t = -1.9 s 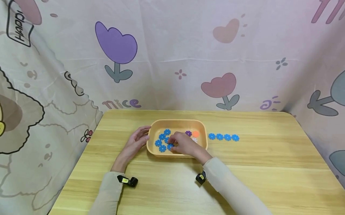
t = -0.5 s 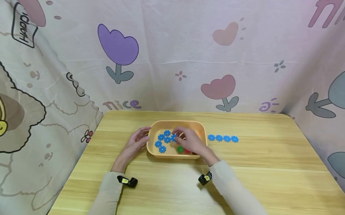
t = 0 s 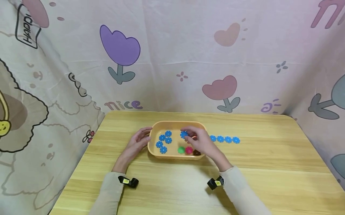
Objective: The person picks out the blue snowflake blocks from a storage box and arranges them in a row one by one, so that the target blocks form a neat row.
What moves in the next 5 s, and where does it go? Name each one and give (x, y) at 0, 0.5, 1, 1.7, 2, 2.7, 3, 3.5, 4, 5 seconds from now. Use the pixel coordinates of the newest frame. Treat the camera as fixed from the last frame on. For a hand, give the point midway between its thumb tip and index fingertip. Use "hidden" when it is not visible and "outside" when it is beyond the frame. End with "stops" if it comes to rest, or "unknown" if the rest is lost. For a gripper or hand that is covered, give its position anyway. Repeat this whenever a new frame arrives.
blue snowflake block: (184, 134) (197, 135) (214, 134) (233, 134) (241, 134) (246, 140) stops
right hand: (179, 136) (193, 137) (211, 136) (229, 135) (239, 135) (244, 140) (243, 140) (242, 141) (242, 141) (231, 133)

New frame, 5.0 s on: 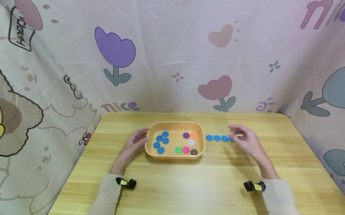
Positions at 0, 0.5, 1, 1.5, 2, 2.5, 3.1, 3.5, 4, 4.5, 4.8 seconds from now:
blue snowflake block: (165, 141) (165, 141) (165, 141) (165, 141) (165, 141) (165, 140) (168, 140) (171, 134) (179, 130) (187, 129) (191, 131)
right hand: (227, 132) (206, 133) (183, 135) (171, 135) (164, 139) (161, 142) (164, 140) (166, 135) (174, 130) (183, 131) (186, 132)

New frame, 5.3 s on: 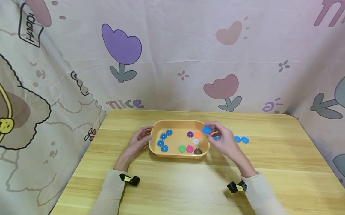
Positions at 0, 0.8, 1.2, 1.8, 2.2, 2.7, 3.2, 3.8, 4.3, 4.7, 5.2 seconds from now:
blue snowflake block: (206, 130) (233, 131) (241, 131) (251, 131) (255, 135) (255, 140) stops
right hand: (203, 132) (230, 133) (239, 132) (249, 131) (254, 136) (253, 141) (252, 141) (252, 141) (252, 141) (252, 141) (252, 137)

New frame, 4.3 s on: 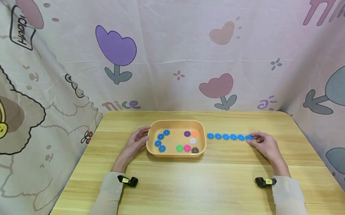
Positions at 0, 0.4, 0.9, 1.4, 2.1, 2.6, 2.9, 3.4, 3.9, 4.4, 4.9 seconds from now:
blue snowflake block: (162, 149) (162, 149) (162, 149) (162, 149) (162, 149) (162, 149) (162, 149) (162, 149) (161, 148) (163, 147) (167, 137)
right hand: (248, 139) (247, 139) (248, 135) (234, 130) (195, 133) (173, 138) (165, 142) (158, 148) (158, 150) (160, 145) (163, 138)

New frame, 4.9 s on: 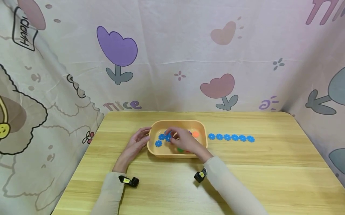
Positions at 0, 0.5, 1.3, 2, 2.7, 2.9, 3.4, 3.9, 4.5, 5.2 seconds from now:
blue snowflake block: (168, 137) (179, 132) (204, 131) (231, 130) (253, 131) (258, 133) (260, 138) stops
right hand: (164, 138) (174, 134) (200, 133) (228, 131) (251, 131) (256, 133) (258, 138) (258, 140) (258, 139) (260, 135)

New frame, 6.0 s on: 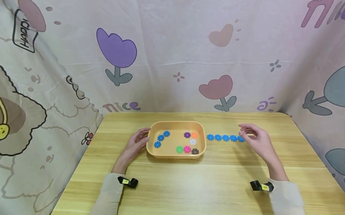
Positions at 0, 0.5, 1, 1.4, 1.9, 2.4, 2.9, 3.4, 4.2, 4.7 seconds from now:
blue snowflake block: (167, 134) (167, 134) (167, 134) (167, 134) (167, 134) (167, 134) (166, 135) (166, 138) (169, 136) (173, 130)
right hand: (238, 130) (222, 133) (201, 134) (185, 132) (172, 133) (164, 134) (163, 136) (161, 139) (164, 135) (168, 131)

